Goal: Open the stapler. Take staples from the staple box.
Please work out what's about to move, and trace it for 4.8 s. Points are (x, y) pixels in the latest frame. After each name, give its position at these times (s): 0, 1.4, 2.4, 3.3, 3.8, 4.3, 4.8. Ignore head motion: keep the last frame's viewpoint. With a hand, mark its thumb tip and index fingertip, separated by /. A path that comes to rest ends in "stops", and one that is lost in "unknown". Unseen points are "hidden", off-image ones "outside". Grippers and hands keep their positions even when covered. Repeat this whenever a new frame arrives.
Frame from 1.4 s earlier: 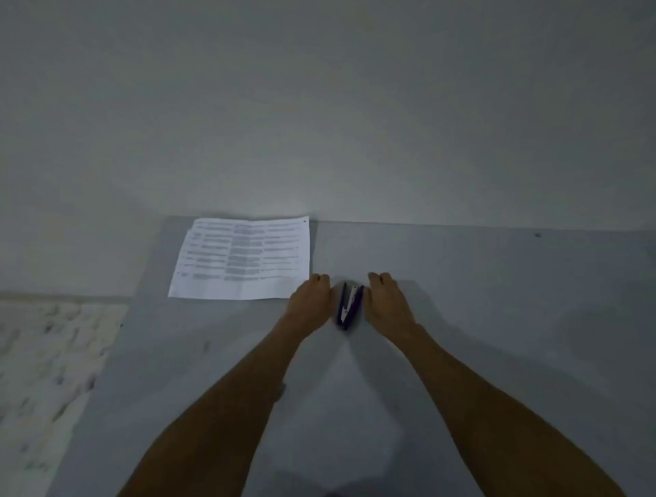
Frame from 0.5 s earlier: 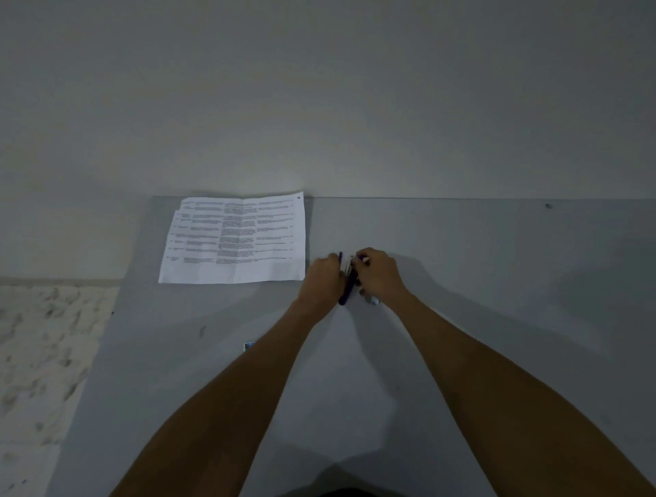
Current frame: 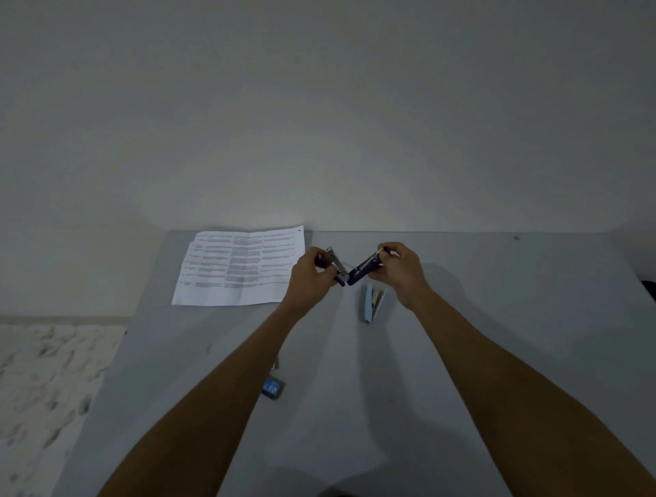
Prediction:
purple stapler: (350, 272) (335, 276) (329, 283) (354, 321) (375, 309) (377, 312) (338, 352)
left hand: (334, 268)/(330, 264) (307, 273)/(315, 269) (317, 272)/(318, 274) (375, 316)/(365, 308) (379, 313)/(384, 298) (373, 319)/(369, 307) (347, 337)/(345, 344)
right hand: (380, 255)/(376, 251) (378, 276)/(378, 270) (365, 311)/(364, 294) (400, 284)/(374, 293) (412, 293)/(375, 289) (392, 315)/(379, 315) (425, 357)/(420, 357)

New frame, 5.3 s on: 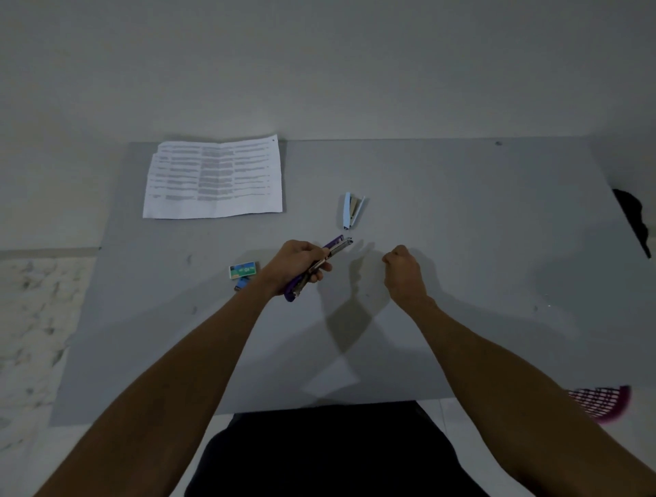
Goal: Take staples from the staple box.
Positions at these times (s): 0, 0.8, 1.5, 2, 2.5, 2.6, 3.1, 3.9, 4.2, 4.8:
purple stapler: (317, 267) (318, 270) (305, 285) (294, 294) (300, 293) stops
blue staple box: (244, 285) (244, 285) (244, 285) (244, 285) (245, 288) (245, 289) (251, 270) (249, 264) stops
left hand: (326, 251)/(327, 256) (333, 250)/(336, 259) (303, 289)/(292, 285) (305, 296)/(283, 289) (248, 296)/(248, 279) (252, 290)/(247, 275) (252, 264)/(234, 258) (247, 263)/(247, 269) stops
right hand: (399, 271)/(389, 270) (348, 235)/(341, 236) (326, 247)/(329, 255) (319, 250)/(328, 262) (281, 259)/(278, 266) (270, 272)/(268, 274) (262, 270)/(265, 268) (278, 261)/(272, 256) (284, 255)/(277, 249) (270, 257)/(270, 257)

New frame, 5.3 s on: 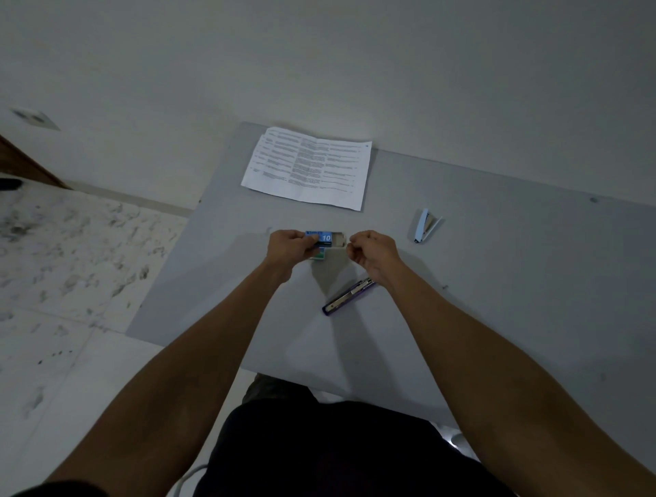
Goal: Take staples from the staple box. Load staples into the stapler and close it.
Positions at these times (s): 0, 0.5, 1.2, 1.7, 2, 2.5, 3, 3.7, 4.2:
purple stapler: (361, 288) (361, 288) (361, 288) (361, 288) (361, 288) (370, 270) (374, 241) (376, 237) (377, 235)
blue staple box: (323, 239) (321, 244) (297, 270) (305, 268) stops
strip of staples: hidden hidden (324, 267) (355, 261) (374, 258) (408, 251) (395, 235) (395, 234) (399, 231)
left hand: (317, 238)/(312, 244) (316, 242)/(302, 241) (295, 268)/(285, 267) (296, 264)/(282, 265) (349, 259)/(336, 264) (367, 278)/(365, 267) (370, 250)/(375, 239) (374, 245)/(378, 233) (374, 245)/(379, 233)
right hand: (354, 245)/(352, 241) (337, 250)/(340, 248) (326, 277)/(322, 268) (338, 266)/(339, 262) (377, 260)/(378, 255) (408, 254)/(412, 248) (409, 234)/(406, 217) (408, 236)/(402, 218) (414, 229)/(414, 231)

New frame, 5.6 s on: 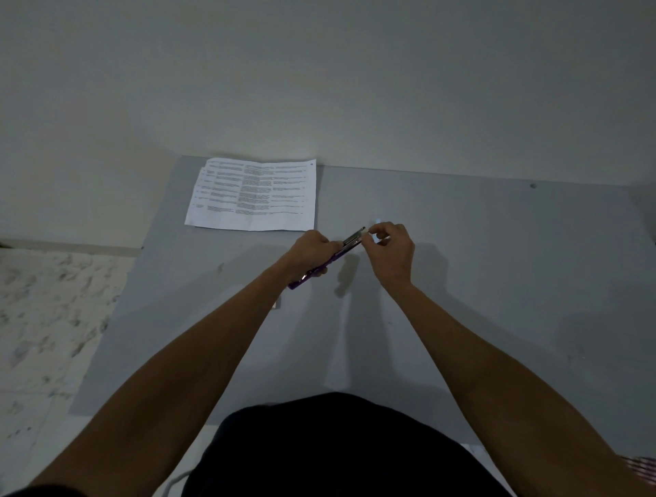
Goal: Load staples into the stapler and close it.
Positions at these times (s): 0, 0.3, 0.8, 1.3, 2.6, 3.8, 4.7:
right hand: (364, 235)/(368, 234) (363, 233)/(366, 231) (366, 233)/(368, 230) (365, 232)/(368, 230) (363, 237)/(365, 240) (371, 241)/(370, 243) (366, 250)/(364, 250)

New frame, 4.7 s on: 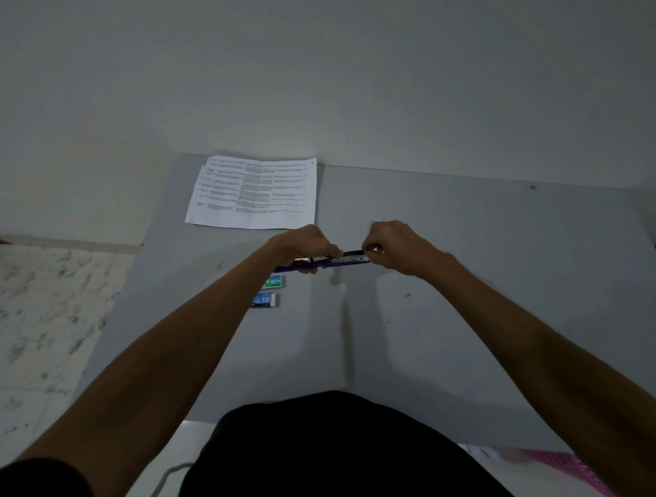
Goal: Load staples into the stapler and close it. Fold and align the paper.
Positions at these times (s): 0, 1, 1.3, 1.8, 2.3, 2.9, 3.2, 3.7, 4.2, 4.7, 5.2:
purple stapler: (324, 262) (331, 252) (334, 246) (342, 237) (329, 225) (321, 215) (324, 202) (374, 211) (380, 214) (364, 210) (353, 207)
printed white paper: (255, 193) (255, 193) (255, 193) (255, 193) (251, 185) (263, 177) (293, 160) (328, 169) (342, 164) (316, 128) (322, 131)
left hand: (340, 251)/(328, 264) (332, 235)/(336, 242) (334, 244)/(337, 247) (330, 247)/(334, 246) (232, 211)/(225, 217) (222, 184)/(217, 184) (281, 187)/(286, 178) (315, 178)/(295, 159) (340, 206)/(335, 204) (319, 177)/(313, 176) (323, 181)/(319, 183)
right hand: (367, 250)/(364, 249) (332, 285)/(333, 254) (338, 257)/(338, 246) (350, 223)/(366, 220) (319, 211)/(321, 213) (307, 204)/(308, 202) (314, 182)/(313, 181) (354, 190)/(359, 186) (367, 183)/(371, 184) (357, 175)/(346, 197) (341, 178)/(333, 201)

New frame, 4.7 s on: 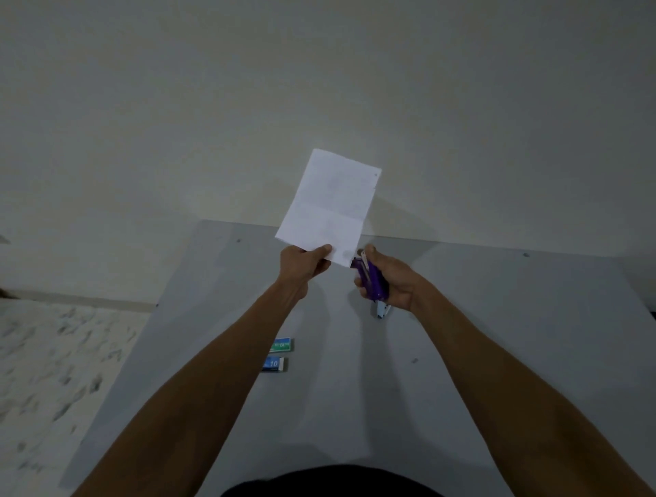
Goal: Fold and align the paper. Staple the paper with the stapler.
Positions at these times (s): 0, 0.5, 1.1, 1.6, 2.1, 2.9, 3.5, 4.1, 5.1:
purple stapler: (372, 277) (361, 273) (365, 278) (368, 279) (340, 269) (344, 278) (351, 285) stops
printed white paper: (330, 207) (335, 209) (339, 209) (333, 211) (300, 232) (298, 265) stops
light blue stapler: (382, 308) (382, 308) (382, 308) (382, 308) (382, 308) (382, 308) (382, 308) hidden (352, 299)
left hand: (330, 247)/(325, 245) (334, 250)/(330, 251) (338, 251)/(335, 250) (334, 253)/(329, 251) (301, 270)/(297, 271) (290, 303)/(286, 304) (292, 303)/(286, 308) (296, 303)/(287, 311) (347, 295)/(343, 298)
right hand: (365, 246)/(354, 264) (351, 248)/(343, 267) (353, 255)/(347, 269) (355, 248)/(350, 268) (327, 272)/(331, 263) (337, 276)/(346, 279) (341, 291)/(362, 284) (371, 286)/(386, 282) (357, 304)/(360, 283)

